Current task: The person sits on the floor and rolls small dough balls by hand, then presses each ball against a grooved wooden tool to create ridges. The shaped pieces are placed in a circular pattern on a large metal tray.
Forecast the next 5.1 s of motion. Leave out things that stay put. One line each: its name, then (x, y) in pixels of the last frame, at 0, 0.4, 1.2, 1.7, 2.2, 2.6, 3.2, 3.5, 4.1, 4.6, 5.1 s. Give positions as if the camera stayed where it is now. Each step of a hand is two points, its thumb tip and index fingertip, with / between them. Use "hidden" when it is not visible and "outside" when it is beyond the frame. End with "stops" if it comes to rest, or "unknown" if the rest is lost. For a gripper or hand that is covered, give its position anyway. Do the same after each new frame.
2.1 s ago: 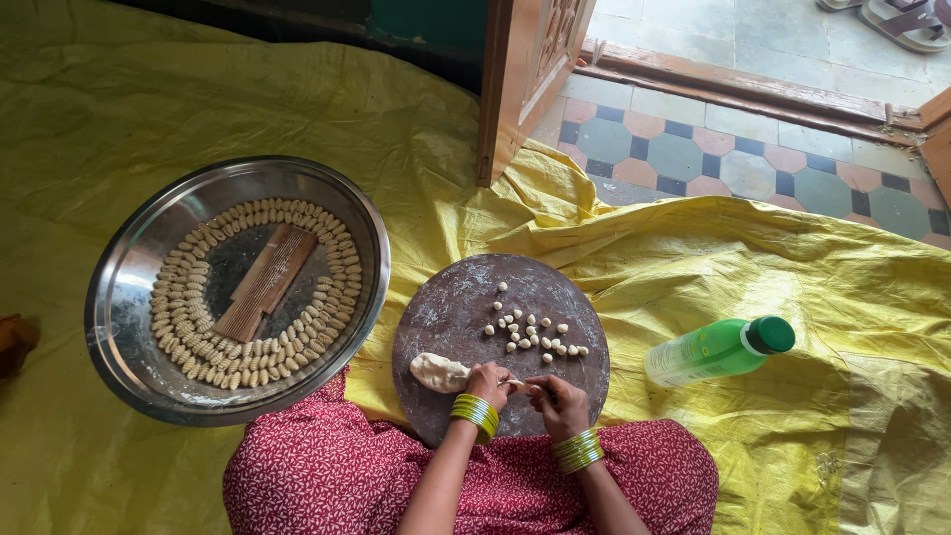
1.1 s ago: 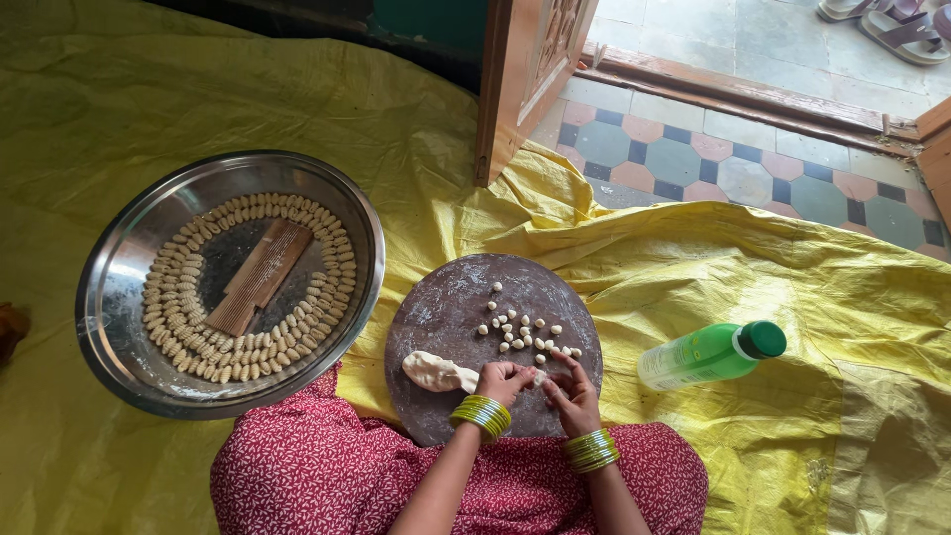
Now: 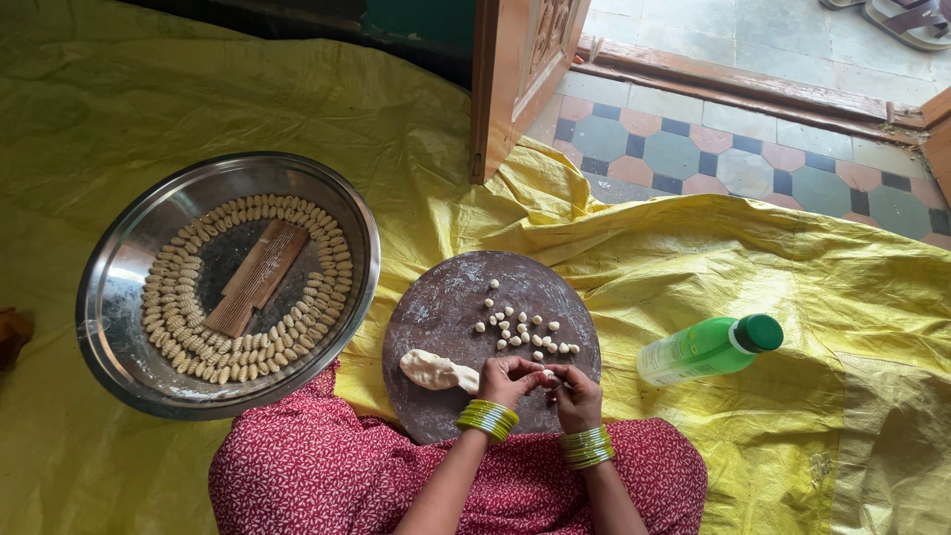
small dough ball: (547, 374) (550, 369) (522, 368) (537, 356) (537, 356) (537, 356) hidden hidden hidden hidden hidden
small dough ball: hidden hidden hidden hidden hidden hidden hidden hidden hidden (500, 390) (525, 388)
left hand: (544, 375)/(542, 371) (554, 373)/(550, 367) (521, 368)/(512, 350) (524, 391)/(524, 385) (524, 395)/(523, 392) (501, 363)/(496, 357) (506, 375)/(505, 373) (508, 378)/(503, 375) (496, 390)/(490, 378) (490, 390)/(489, 384) (489, 397)/(500, 397)
right hand: (556, 379)/(547, 366) (555, 376)/(557, 363) (544, 383)/(537, 368) (528, 399)/(527, 381) (534, 392)/(537, 394) (573, 373)/(576, 358) (548, 375)/(554, 358) (506, 385)/(511, 372) (519, 382)/(517, 368) (501, 395)/(500, 386) (531, 391)/(526, 382)

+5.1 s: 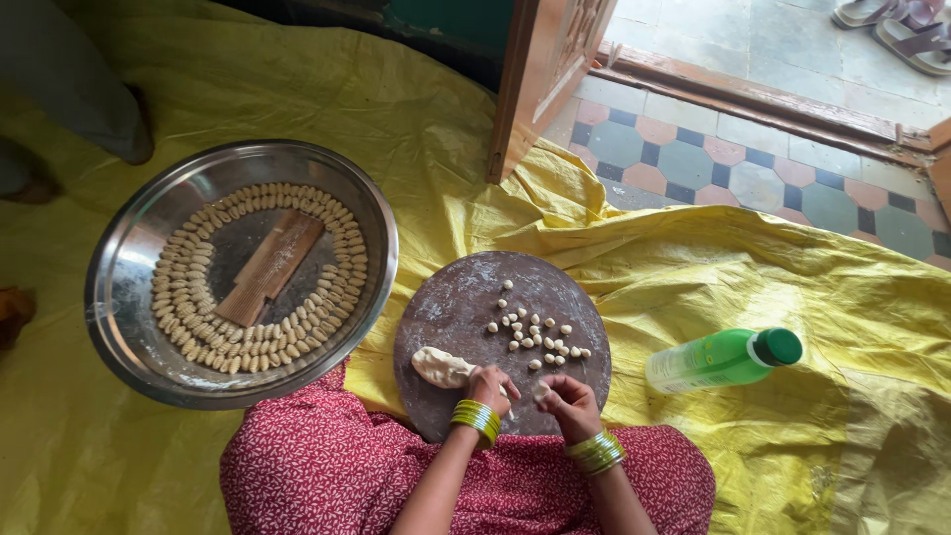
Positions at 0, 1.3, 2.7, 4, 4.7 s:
small dough ball: (541, 391) (535, 383) (564, 371) (538, 364) (538, 364)
left hand: (502, 398)/(514, 398) (523, 371)/(516, 364) (570, 376)/(559, 378) (544, 387)/(541, 386) (547, 390)/(543, 389)
right hand: (548, 394)/(542, 385) (537, 387)/(537, 377) (573, 377)/(573, 367) (548, 394)/(547, 383) (547, 399)/(548, 381)

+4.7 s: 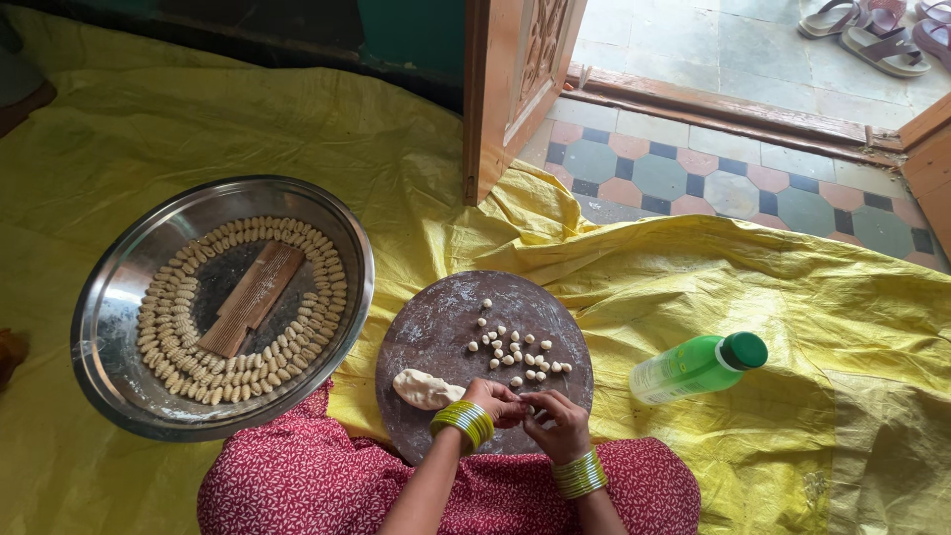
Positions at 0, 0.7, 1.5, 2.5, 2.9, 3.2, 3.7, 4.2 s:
large dough lump: (426, 391) (426, 391) (449, 395) (443, 377) (421, 352) (450, 307) (420, 311) (429, 315)
small dough ball: (530, 409) (524, 416) (527, 381) stops
left hand: (525, 406)/(522, 405) (520, 407)/(519, 404) (433, 391)/(428, 382) (431, 371)/(426, 384) (419, 354)/(416, 367) (373, 345)/(385, 336) (402, 367)/(408, 367) (361, 331)/(358, 326)
right hand: (524, 414)/(524, 396) (523, 421)/(524, 405) (526, 387)/(531, 382) (446, 403)/(466, 371) (421, 383)/(430, 336) (464, 310)/(464, 311) (423, 314)/(442, 308) (442, 335)/(457, 304)

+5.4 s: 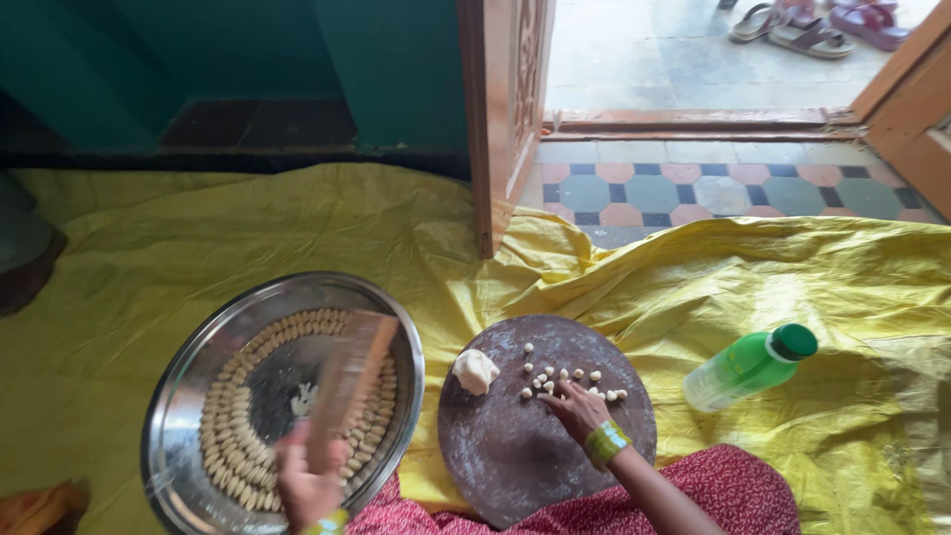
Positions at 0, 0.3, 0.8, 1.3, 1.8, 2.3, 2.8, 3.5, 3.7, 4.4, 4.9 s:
grooved wooden comb: (349, 386) (484, 420) (498, 450) (494, 450) (496, 447) (494, 448) (499, 450) stops
small dough ball: hidden hidden (587, 401) (592, 404) (596, 401) (604, 405) (601, 401) (602, 393) (610, 388) (616, 396) (609, 391)
left hand: (340, 443)/(308, 424) (468, 471)/(441, 438) (478, 488)/(455, 438) (452, 464)/(450, 479) (453, 458)/(469, 461) (450, 457)/(467, 462) (452, 460)/(465, 464) (457, 455)/(475, 460) stops
right hand: (553, 406)/(549, 400) (556, 408)/(560, 401) (596, 402)/(588, 395) (596, 402)/(587, 396) (607, 396)/(593, 394) (609, 397)/(603, 389) (610, 392)/(605, 380) (613, 400)/(611, 385) (620, 391)/(619, 377) stops

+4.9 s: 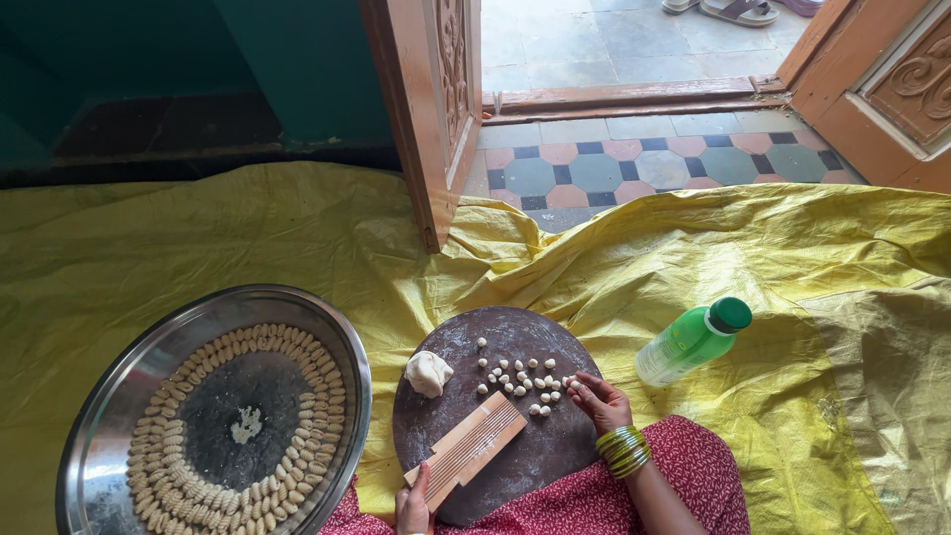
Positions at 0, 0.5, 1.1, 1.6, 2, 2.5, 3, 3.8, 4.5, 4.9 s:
right hand: (582, 388)/(579, 374) (586, 384)/(581, 371) (582, 385)/(578, 374) (583, 385)/(578, 372) (580, 386)/(573, 378) (583, 384)/(572, 377) (590, 378)/(576, 376) (477, 450)/(473, 431) (450, 464)/(453, 459) (447, 472)/(450, 463)

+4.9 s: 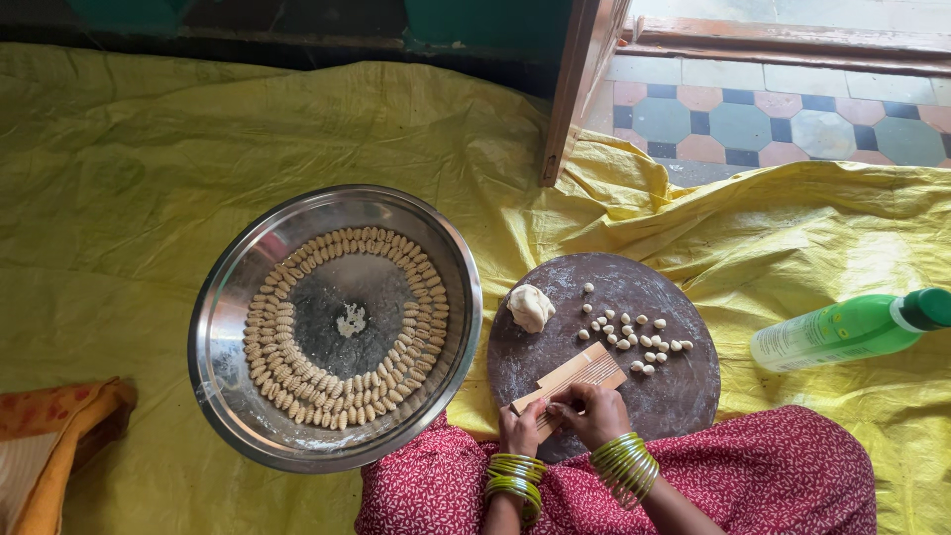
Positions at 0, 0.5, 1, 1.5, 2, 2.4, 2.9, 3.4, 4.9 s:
small dough ball: hidden (551, 404) (549, 403) (552, 401) (558, 396) (564, 393) (564, 387) (565, 384) (659, 349)
left hand: (538, 398)/(546, 399) (526, 387)/(549, 400) (518, 392)/(538, 407) (520, 394)/(539, 404) (519, 392)/(539, 402) (519, 391)/(539, 402) (519, 388)/(539, 397) (518, 388)/(537, 395) (512, 392)/(530, 398)
right hand: (554, 408)/(557, 400) (546, 410)/(570, 409) (546, 405)/(578, 420) (554, 398)/(582, 415) (560, 392)/(587, 405) (568, 393)/(589, 395) (561, 389)/(581, 392) (560, 392)/(591, 401) (658, 357)/(664, 337)

